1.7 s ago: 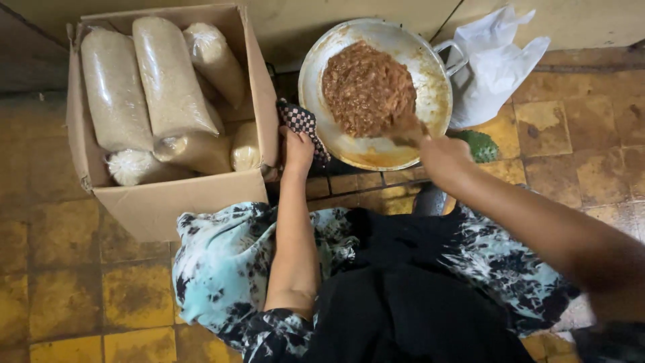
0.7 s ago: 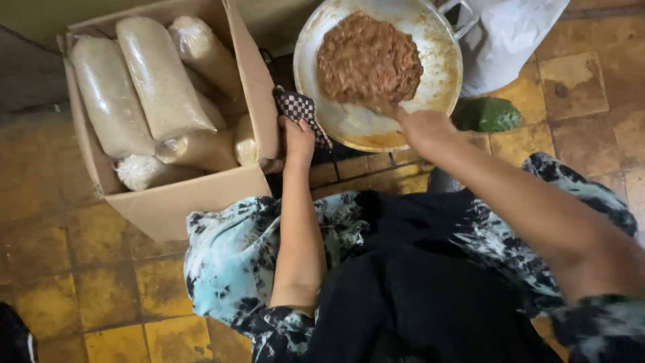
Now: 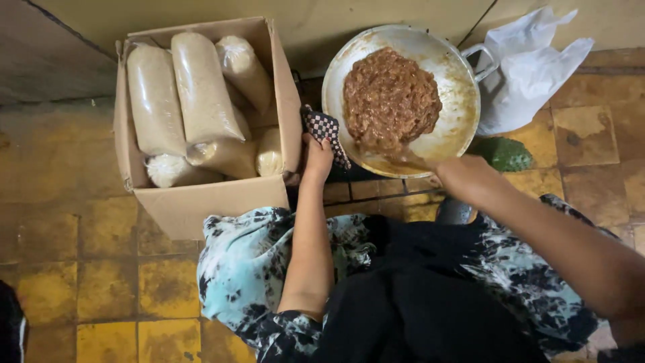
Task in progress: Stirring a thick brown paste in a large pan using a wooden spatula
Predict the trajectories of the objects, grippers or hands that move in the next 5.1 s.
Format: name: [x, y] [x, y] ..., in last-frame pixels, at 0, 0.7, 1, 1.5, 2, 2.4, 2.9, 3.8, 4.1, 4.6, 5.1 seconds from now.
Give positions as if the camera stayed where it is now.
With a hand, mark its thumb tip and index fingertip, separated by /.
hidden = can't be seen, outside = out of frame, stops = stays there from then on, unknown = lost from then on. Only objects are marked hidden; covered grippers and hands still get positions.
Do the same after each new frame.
wooden spatula: [415, 162] [411, 151] [419, 156] [426, 185] [426, 185] [426, 185] [426, 185] [425, 181] [451, 157] [497, 118] [418, 155]
checkered pot holder: [324, 130] [326, 133] [327, 133] [319, 137] [314, 141] [316, 144] [317, 147] [317, 142] stops
left hand: [325, 137]/[313, 134] [325, 141]/[314, 134] [325, 141]/[311, 134] [318, 145]/[311, 137] [316, 149]/[305, 138] [319, 153]/[305, 144] [316, 156]/[305, 145] [318, 151]/[309, 143] [320, 149]/[310, 145] [322, 151]/[317, 146] [323, 150]/[317, 146]
right hand: [429, 172]/[439, 176] [421, 166]/[424, 173] [439, 172]/[440, 173] [488, 155]/[484, 153] [449, 193]/[456, 191] [447, 193]/[454, 193] [445, 198]/[450, 200] [427, 199]/[437, 192] [465, 170]/[486, 161] [530, 136]/[547, 120] [420, 173]/[436, 166]

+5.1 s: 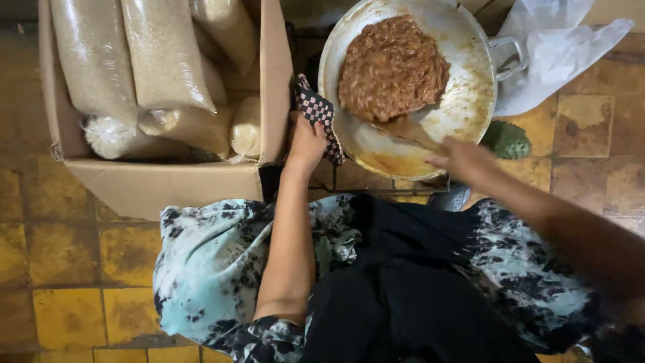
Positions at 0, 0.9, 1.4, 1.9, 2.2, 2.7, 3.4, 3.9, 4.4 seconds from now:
wooden spatula: [423, 140] [463, 138] [440, 150] [517, 97] [464, 131] [381, 108] [463, 130] [441, 145] [524, 81]
left hand: [317, 123]/[310, 117] [308, 130]/[292, 121] [309, 129]/[299, 121] [314, 132]/[305, 121] [320, 132]/[306, 115] [312, 130]/[296, 116] [308, 129]/[300, 122] [309, 125]/[303, 119] [311, 131]/[303, 125]
right hand: [424, 162]/[440, 153] [467, 147]/[446, 162] [470, 183]/[458, 194] [577, 114]/[567, 108] [492, 154]/[492, 138] [382, 123]/[374, 131] [475, 151]/[445, 164] [443, 166]/[442, 174] [580, 98]/[568, 95]

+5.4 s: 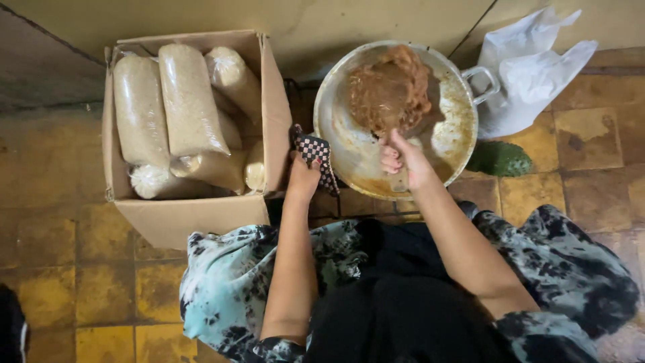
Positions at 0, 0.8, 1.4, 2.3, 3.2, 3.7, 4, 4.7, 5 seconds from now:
wooden spatula: [390, 126] [417, 161] [470, 140] [403, 108] [463, 133] [382, 161] [394, 134] [451, 129] [436, 159]
checkered pot holder: [314, 152] [316, 150] [316, 151] [312, 153] [317, 152] [317, 150] [314, 151] [293, 171] [299, 184]
left hand: [316, 161]/[303, 154] [317, 156]/[307, 150] [317, 159]/[309, 151] [311, 160]/[300, 153] [313, 161]/[309, 158] [314, 159]/[309, 157] [311, 158]/[305, 159] [295, 190]/[283, 187] [296, 201]/[286, 200]
right hand: [392, 131]/[383, 143] [415, 174]/[418, 191] [494, 163]/[497, 152] [426, 101]/[420, 101] [480, 149]/[497, 130] [383, 172]/[394, 173] [401, 130]/[389, 148] [455, 145]/[434, 164] [432, 176]/[439, 191]

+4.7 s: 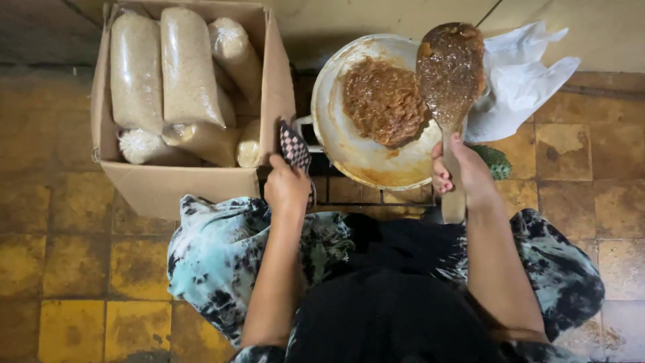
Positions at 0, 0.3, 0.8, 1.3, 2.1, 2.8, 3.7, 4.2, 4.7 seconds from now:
wooden spatula: [450, 119] [432, 150] [500, 119] [408, 150] [432, 140] [444, 136] [413, 150] [381, 113] [428, 137]
checkered pot holder: [293, 149] [297, 163] [310, 137] [315, 134] [311, 134] [312, 135] [314, 136] [310, 139] [311, 133]
left hand: [294, 168]/[282, 164] [293, 179]/[283, 178] [306, 146]/[303, 149] [311, 142]/[303, 139] [309, 144]/[305, 151] [309, 145]/[302, 148] [316, 145]/[311, 149] [309, 147]/[304, 153] [309, 145]/[289, 138]
right hand: [453, 135]/[431, 152] [427, 166]/[432, 181] [521, 134]/[525, 126] [403, 157]/[417, 154] [443, 140]/[424, 159] [461, 155]/[478, 146] [415, 163]/[428, 161] [387, 109]/[375, 126] [435, 131]/[420, 152]

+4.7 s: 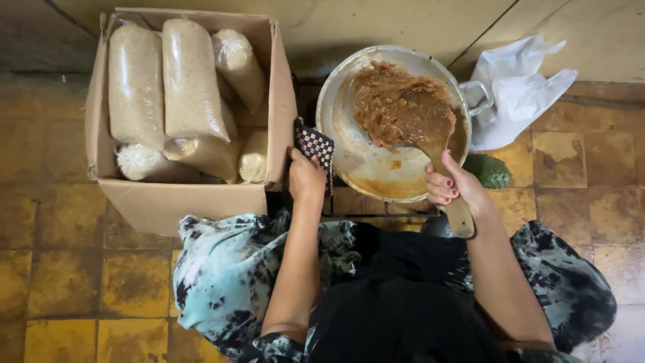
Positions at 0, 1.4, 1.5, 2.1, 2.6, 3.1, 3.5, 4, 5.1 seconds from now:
wooden spatula: [437, 153] [479, 128] [466, 140] [373, 129] [433, 149] [433, 147] [466, 163] [441, 165] [363, 113]
left hand: [314, 159]/[293, 152] [316, 162]/[310, 166] [317, 162]/[311, 166] [312, 160]/[305, 164] [315, 159]/[307, 161] [316, 159]/[309, 158] [317, 157]/[310, 159] [317, 158]/[309, 157] [317, 159]/[305, 156]
right hand: [444, 147]/[429, 168] [509, 132]/[509, 131] [488, 151]/[494, 146] [375, 135]/[374, 152] [440, 138]/[423, 154] [442, 148]/[430, 169] [477, 180]/[492, 167] [450, 171]/[465, 171] [362, 118]/[357, 131]

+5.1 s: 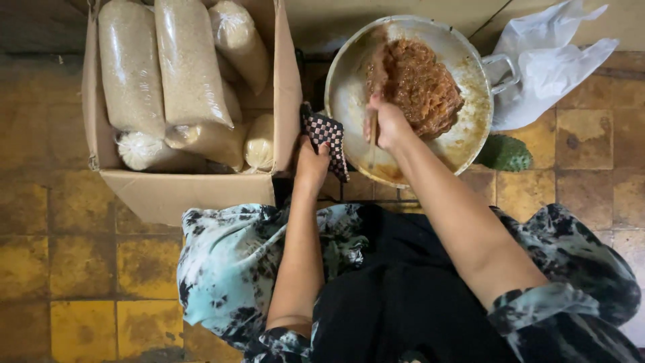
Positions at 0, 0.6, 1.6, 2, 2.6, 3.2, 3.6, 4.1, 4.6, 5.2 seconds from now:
wooden spatula: [376, 93] [427, 149] [422, 173] [421, 104] [440, 118] [502, 112] [515, 121] [504, 123] [469, 68] [443, 114]
right hand: [375, 99]/[368, 113] [434, 142]/[418, 162] [428, 168]/[424, 186] [422, 123]/[434, 126] [452, 137]/[462, 133] [514, 135]/[504, 117] [529, 134]/[535, 127] [521, 145]/[524, 123] [489, 76]/[474, 47] [478, 133]/[448, 111]

